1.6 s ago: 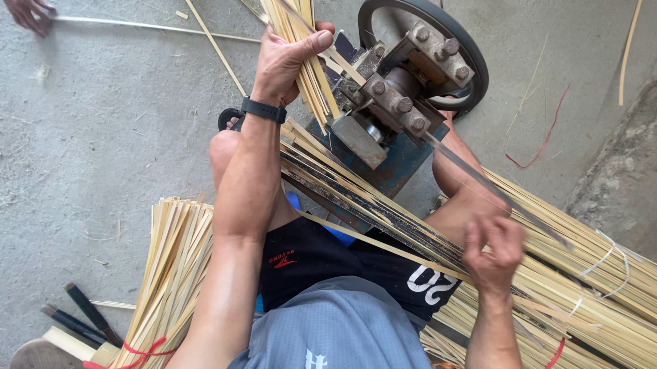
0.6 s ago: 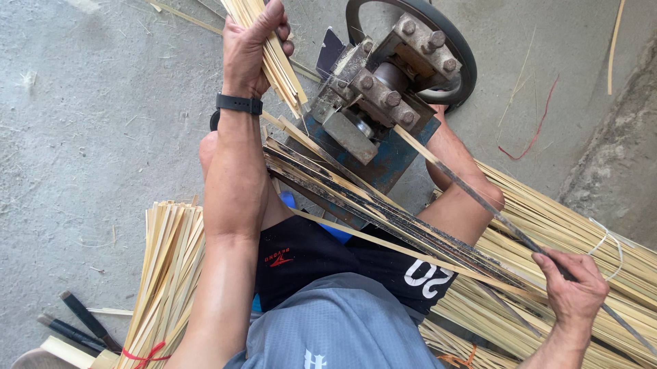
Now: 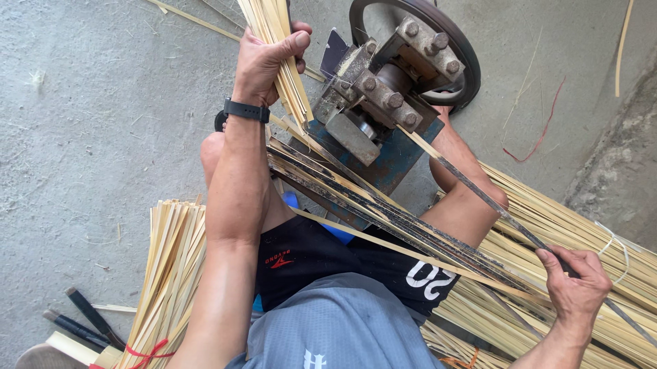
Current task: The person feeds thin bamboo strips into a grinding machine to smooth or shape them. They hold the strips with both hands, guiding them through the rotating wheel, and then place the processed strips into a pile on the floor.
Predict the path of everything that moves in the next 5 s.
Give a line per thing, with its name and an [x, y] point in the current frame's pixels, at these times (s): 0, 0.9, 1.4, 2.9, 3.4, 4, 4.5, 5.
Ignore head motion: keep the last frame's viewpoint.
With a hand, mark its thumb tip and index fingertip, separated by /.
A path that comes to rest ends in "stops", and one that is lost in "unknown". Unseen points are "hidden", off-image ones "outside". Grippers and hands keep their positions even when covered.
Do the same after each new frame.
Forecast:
bundle of pale bamboo strips: [273, 36] [289, 41] [269, 44] [130, 215] [130, 204] stops
thin dark bamboo strip with pale tip: [529, 236] [321, 43] hidden hidden hidden hidden hidden hidden
thin dark bamboo strip with pale tip: hidden hidden hidden hidden [498, 217] [456, 161] [340, 50] hidden
left hand: [302, 37]/[295, 19] [313, 36]/[306, 16] [285, 20]/[286, 20] [176, 248]/[146, 260] [171, 179]/[134, 169] [325, 30]/[334, 31] [318, 29]/[329, 27] [262, 14]/[274, 21]
right hand: [540, 255]/[553, 249] [422, 227]/[423, 221] [431, 224]/[427, 216] [440, 208]/[442, 205] [534, 232]/[533, 233] [472, 213]/[491, 201] [414, 230]/[424, 216] [450, 223]/[458, 214]

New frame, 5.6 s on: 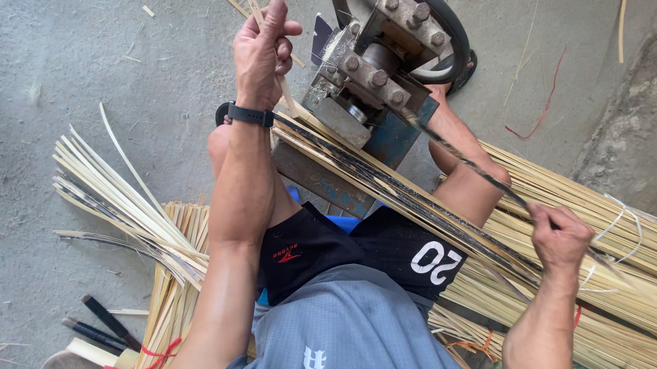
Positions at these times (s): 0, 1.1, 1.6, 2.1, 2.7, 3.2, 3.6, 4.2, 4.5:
thin mottled bamboo strip: hidden [519, 204] [446, 142] [297, 22] hidden hidden hidden hidden hidden
thin dark bamboo strip: hidden hidden hidden [502, 216] [449, 151] [308, 29] [263, 21] hidden hidden
thin dark bamboo strip with pale tip: hidden hidden hidden hidden hidden [461, 204] [523, 209] [526, 205] [466, 162]
left hand: [275, 6]/[283, 12] outside [272, 6]/[277, 9] outside/[284, 6] [231, 1]/[260, 5] [281, 1]/[284, 3] outside [263, 6]/[269, 4] [286, 17]/[280, 3]
right hand: [532, 203]/[534, 207] [542, 221]/[549, 217] [471, 187]/[478, 184] [507, 216]/[511, 219] [487, 189]/[497, 181] [473, 212]/[474, 208] [548, 224]/[549, 224] [543, 215]/[547, 214] [505, 189]/[508, 188]

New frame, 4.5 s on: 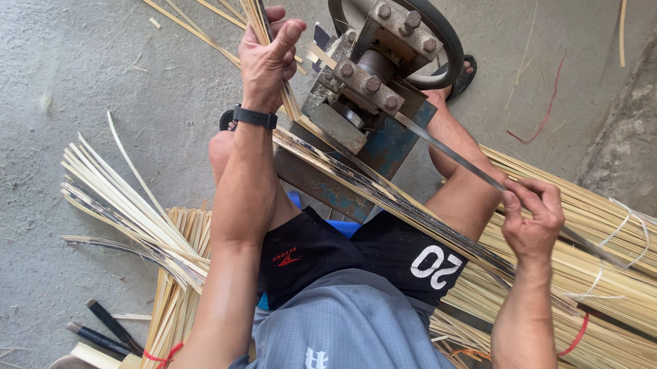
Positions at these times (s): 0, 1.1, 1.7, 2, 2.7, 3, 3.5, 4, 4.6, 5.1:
bundle of dark-mottled bamboo strips: [267, 41] [261, 41] [254, 42] [271, 41] [271, 39] [254, 41] [249, 44] [277, 43] [243, 40] [278, 41]
thin dark bamboo strip with pale tip: hidden hidden [526, 214] [449, 154] [293, 26] hidden hidden hidden hidden hidden
thin brown bamboo strip: hidden hidden hidden hidden [474, 225] [525, 224] [457, 159] [310, 47] hidden hidden
thin mottled bamboo strip: hidden hidden hidden hidden hidden [433, 204] [433, 204] [441, 205] [503, 194] [342, 71]
left hand: [288, 26]/[282, 13] [239, 4]/[261, 13] [251, 15]/[262, 14] [279, 21]/[284, 18] [261, 2]/[277, 12] [229, 4]/[247, 10] [226, 12]/[247, 8] [283, 11]/[287, 12] [223, 9]/[245, 6] [294, 17]/[293, 11]
right hand: [506, 193]/[509, 192] [436, 211]/[437, 208] [550, 236]/[556, 231] [489, 207]/[505, 197] [468, 225]/[475, 220] [539, 239]/[546, 236] [499, 200]/[510, 190] [453, 215]/[455, 210] [501, 190]/[504, 182] [427, 218]/[429, 214]

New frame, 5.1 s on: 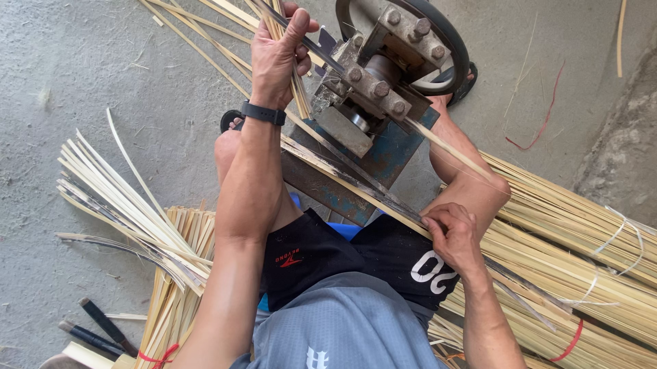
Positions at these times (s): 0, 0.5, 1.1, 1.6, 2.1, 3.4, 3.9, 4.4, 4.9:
bundle of dark-mottled bamboo strips: [281, 41] [271, 44] [260, 48] [272, 42] [281, 42] [269, 40] [251, 37] [280, 37] [244, 33]
thin dark bamboo strip: hidden [434, 216] [491, 218] [460, 162] [312, 38] hidden hidden hidden hidden
thin dark bamboo strip: hidden hidden [451, 216] [451, 216] [460, 212] [299, 33] hidden hidden hidden
thin mottled bamboo strip: hidden hidden [414, 206] [414, 206] [414, 206] [507, 226] [456, 157] [315, 39] hidden
thin yellow bamboo strip with dark back: hidden [395, 215] [395, 215] [395, 215] [395, 215] [395, 215] [395, 215] [460, 224] [496, 197]
left hand: [298, 17]/[297, 12] [262, 6]/[275, 14] [260, 11]/[266, 15] [300, 31]/[290, 14] [290, 13]/[295, 18] [269, 9]/[284, 21] [259, 13]/[259, 7] [291, 13]/[294, 9] outside/[251, 2]
right hand: [426, 219]/[428, 215] [432, 218]/[435, 215] [526, 231]/[529, 230] [501, 191]/[509, 186] [473, 222]/[475, 215] [520, 226]/[521, 229] [473, 189]/[485, 176] [462, 233]/[462, 222] [482, 195]/[493, 187]

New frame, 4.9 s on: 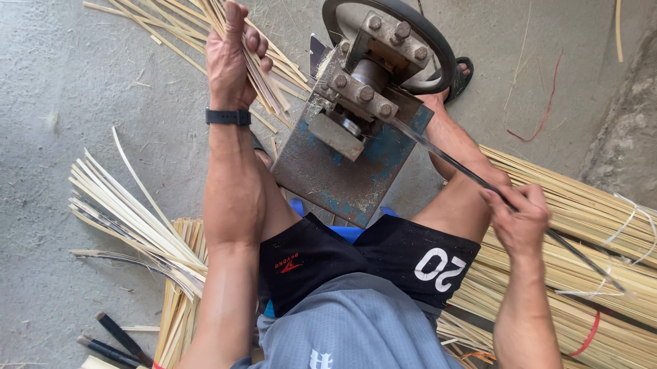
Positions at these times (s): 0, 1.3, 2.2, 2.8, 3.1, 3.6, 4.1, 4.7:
bundle of dark-mottled bamboo strips: [238, 46] [401, 144] [415, 209] [420, 201] stops
thin mottled bamboo strip: hidden hidden hidden hidden hidden [520, 191] [463, 139] [309, 32]
left hand: [228, 14]/[244, 16] [436, 142]/[418, 122] [223, 129]/[216, 124] [238, 108]/[232, 102] [237, 102]/[231, 96] [252, 49]/[248, 45] [294, 28]/[280, 22] [303, 19]/[315, 12]
right hand: [484, 191]/[496, 183] [521, 214]/[542, 104] [508, 249]/[511, 231] [412, 189]/[418, 180] [407, 194]/[411, 191] [520, 199]/[530, 189] [484, 159]/[499, 138] [446, 198]/[448, 191]

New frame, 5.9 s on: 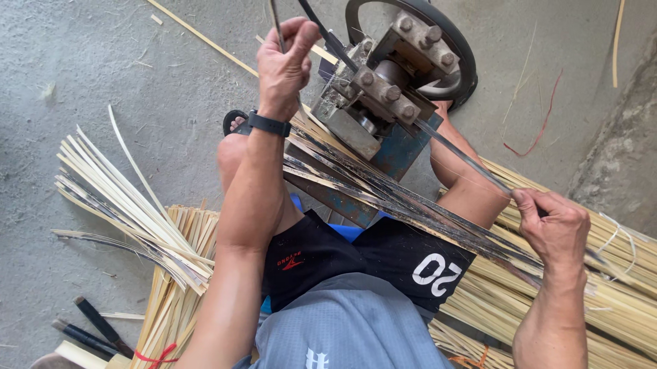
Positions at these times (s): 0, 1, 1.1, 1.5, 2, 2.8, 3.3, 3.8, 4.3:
small bunch of dark bamboo strips: [279, 36] [270, 43] [273, 42] [291, 39] [303, 37] [274, 39] [277, 46] [287, 56] [264, 42]
thin dark bamboo strip with pale tip: hidden [538, 235] [541, 227] [476, 163] [331, 46] hidden hidden hidden hidden
thin grey-brown bamboo strip: hidden hidden hidden hidden hidden [538, 210] [452, 149] [302, 43] hidden
thin yellow bamboo strip with dark back: hidden hidden hidden hidden hidden [425, 208] [425, 208] [464, 203] [525, 204]
left hand: [306, 31]/[305, 25] [243, 10]/[262, 14] [251, 11]/[273, 11] [319, 33]/[316, 25] [312, 17]/[326, 19] [282, 8]/[287, 22] [306, 31]/[292, 39] [294, 23]/[299, 30] [278, 19]/[285, 25]
right hand: [515, 190]/[520, 194] [564, 246]/[563, 249] [575, 245]/[573, 245] [527, 191]/[529, 196] [442, 203]/[448, 196] [545, 214]/[553, 217] [482, 190]/[493, 185] [480, 218]/[482, 207] [523, 205]/[531, 201]

